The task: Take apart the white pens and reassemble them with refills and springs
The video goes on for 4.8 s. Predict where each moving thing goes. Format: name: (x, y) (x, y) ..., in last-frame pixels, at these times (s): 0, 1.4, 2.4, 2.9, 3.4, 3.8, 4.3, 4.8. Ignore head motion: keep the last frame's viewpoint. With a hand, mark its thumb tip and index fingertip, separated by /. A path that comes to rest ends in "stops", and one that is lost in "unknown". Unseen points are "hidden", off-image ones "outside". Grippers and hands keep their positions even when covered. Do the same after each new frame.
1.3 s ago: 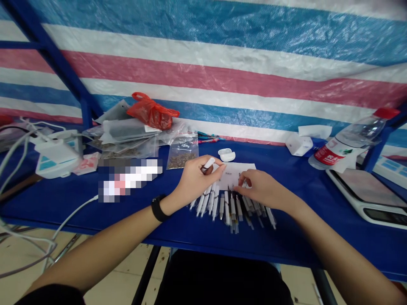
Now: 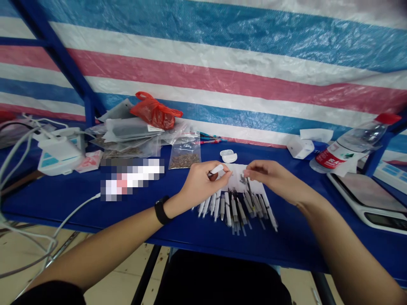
white pen body: (217, 169) (218, 173) (223, 180) (225, 181) (223, 178) (218, 169) (215, 169) (222, 176)
black ink refill: (249, 187) (231, 162) (239, 173) (241, 176) (239, 168) (225, 154) (222, 153) (235, 164)
gray pen grip barrel: hidden hidden (267, 161) (268, 165) (286, 153) (250, 174) (255, 177) (265, 174)
left hand: (229, 173)/(228, 176) (237, 181)/(231, 185) (237, 187)/(230, 192) (237, 189)/(230, 194) (240, 187)/(234, 193) (239, 175)/(233, 180) (236, 170)/(236, 174) (244, 179)/(241, 188)
right hand: (239, 173)/(244, 179) (253, 156)/(247, 158) (282, 151)/(281, 157) (281, 157)/(283, 161) (302, 144)/(305, 151) (239, 173)/(240, 180) (233, 178)/(234, 179) (246, 170)/(245, 173)

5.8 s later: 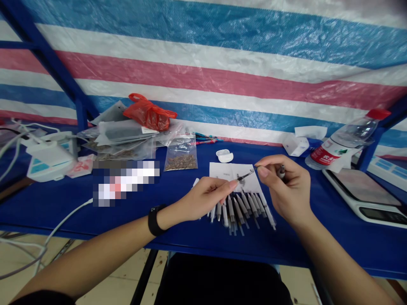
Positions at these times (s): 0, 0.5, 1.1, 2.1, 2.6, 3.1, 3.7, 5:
gray pen grip barrel: (281, 172) (281, 172) (282, 172) (282, 172) (284, 172) (287, 172) (271, 175) (262, 172)
right hand: (256, 169)/(255, 169) (256, 170)/(256, 171) (256, 170)/(257, 171) (256, 171)/(257, 171) (257, 170)/(258, 171) (260, 169)/(261, 171) (247, 177)/(247, 175) (264, 166)/(260, 159)

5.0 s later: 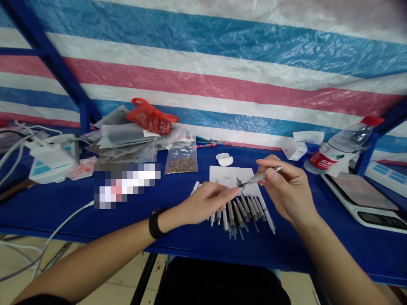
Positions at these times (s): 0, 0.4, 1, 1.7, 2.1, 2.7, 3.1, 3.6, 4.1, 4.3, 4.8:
white pen body: hidden (225, 192) (225, 186) (228, 189) (228, 190) (194, 173) (194, 178) (182, 198) (189, 196) hidden hidden
gray pen grip barrel: (261, 176) (239, 185) (236, 181) (234, 188) (233, 190) (203, 169) (203, 174) (203, 174) hidden hidden hidden
white pen body: hidden hidden hidden hidden hidden (189, 200) (189, 200) (196, 189) (203, 177) (206, 176) (209, 176)
left hand: (241, 189)/(218, 210) (237, 193)/(230, 205) (232, 188)/(225, 196) (230, 191)/(228, 192) (229, 189)/(223, 193) (196, 174)/(189, 179) (197, 182)/(188, 189) (193, 189)/(186, 191) (198, 183)/(193, 183) (200, 181)/(197, 181) (203, 181)/(200, 181)
right hand: (263, 171)/(259, 163) (240, 187)/(236, 174) (242, 176)/(242, 174) (235, 177)/(255, 197) (234, 183)/(255, 203) (238, 172)/(249, 186) (245, 173)/(254, 185) (232, 189)/(237, 194) (226, 194)/(230, 197) (227, 193)/(230, 196) (226, 196)/(230, 201)

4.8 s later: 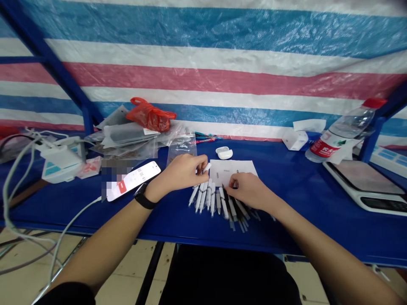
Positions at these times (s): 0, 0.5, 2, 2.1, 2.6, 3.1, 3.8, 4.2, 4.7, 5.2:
white pen body: (207, 168) (218, 176) (219, 168) (219, 166) (218, 165) (219, 167) (221, 170) (223, 171) (232, 185) (231, 183)
black ink refill: hidden (248, 165) (232, 160) (231, 158) (230, 156) (232, 158) (234, 163) (235, 162) (245, 174) (243, 173)
small metal spring: hidden hidden hidden hidden hidden hidden hidden (239, 164) (255, 165) (252, 164)
left hand: (202, 173)/(199, 173) (215, 182)/(212, 182) (217, 171)/(218, 169) (216, 169)/(219, 164) (217, 170)/(227, 157) (217, 169)/(224, 162) (219, 171)/(226, 163) (222, 175)/(230, 167) (234, 192)/(238, 184) (232, 189)/(237, 182)
right hand: (226, 188)/(230, 192) (263, 141)/(265, 150) (238, 188)/(242, 188) (237, 190)/(239, 190) (234, 189)/(236, 190) (240, 174)/(241, 175) (238, 178)/(233, 174) (243, 170)/(234, 167) (252, 155)/(256, 152) (255, 160)/(262, 157)

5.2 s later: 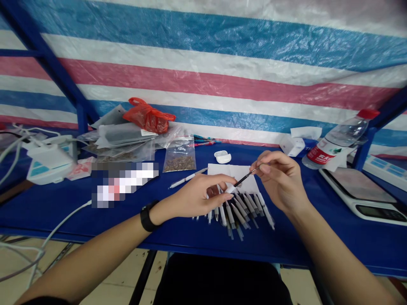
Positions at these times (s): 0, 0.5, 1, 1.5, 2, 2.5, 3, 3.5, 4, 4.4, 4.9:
white pen body: (230, 189) (228, 186) (221, 173) (222, 175) (223, 175) (222, 175) (222, 179) (222, 180) (223, 177) (222, 177) (218, 173)
black ink refill: (243, 179) (240, 176) (231, 157) (233, 160) (234, 160) (234, 160) (236, 170) (236, 172) hidden hidden hidden
small metal spring: (253, 170) (248, 169) (237, 149) (240, 151) (240, 152) (241, 152) (245, 164) hidden hidden hidden hidden
gray pen grip barrel: hidden hidden hidden hidden hidden (253, 165) (264, 157) (258, 159) (239, 169) (236, 172) (233, 169)
left hand: (231, 196)/(237, 188) (231, 193)/(236, 185) (223, 179)/(226, 169) (223, 179)/(227, 171) (224, 181)/(228, 172) (222, 180)/(226, 171) (221, 182)/(228, 178) (220, 184)/(228, 179) (224, 181)/(234, 171) (224, 180)/(230, 176) (220, 175)/(225, 171)
right hand: (256, 166)/(263, 164) (248, 172)/(251, 160) (228, 205)/(233, 206) (227, 207)/(230, 206) (225, 211)/(226, 209) (259, 155)/(259, 158) (278, 149)/(276, 150) (269, 152)/(268, 152) (245, 164)/(244, 162) (242, 167)/(247, 170) (240, 166)/(241, 169)

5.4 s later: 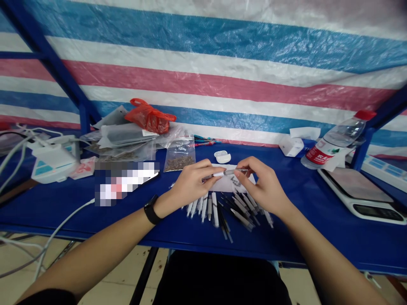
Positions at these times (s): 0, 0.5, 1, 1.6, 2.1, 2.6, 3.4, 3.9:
white pen body: (218, 174) (220, 177) (223, 178) (225, 175) (194, 163) (187, 173) hidden hidden
gray pen grip barrel: (233, 171) (232, 175) (233, 177) (232, 176) (206, 158) (196, 168) stops
left hand: (219, 173)/(225, 172) (221, 177)/(226, 175) (223, 179)/(227, 176) (214, 176)/(225, 173) (192, 165)/(194, 164) (187, 173)/(186, 173) (200, 171)/(191, 176) (195, 177)/(188, 184)
right hand: (235, 170)/(239, 176) (232, 171)/(240, 183) (233, 168)/(247, 188) (232, 170)/(244, 188) (228, 184)/(234, 187) (230, 216)/(235, 213) (240, 213)/(241, 214) (233, 193)/(235, 197)

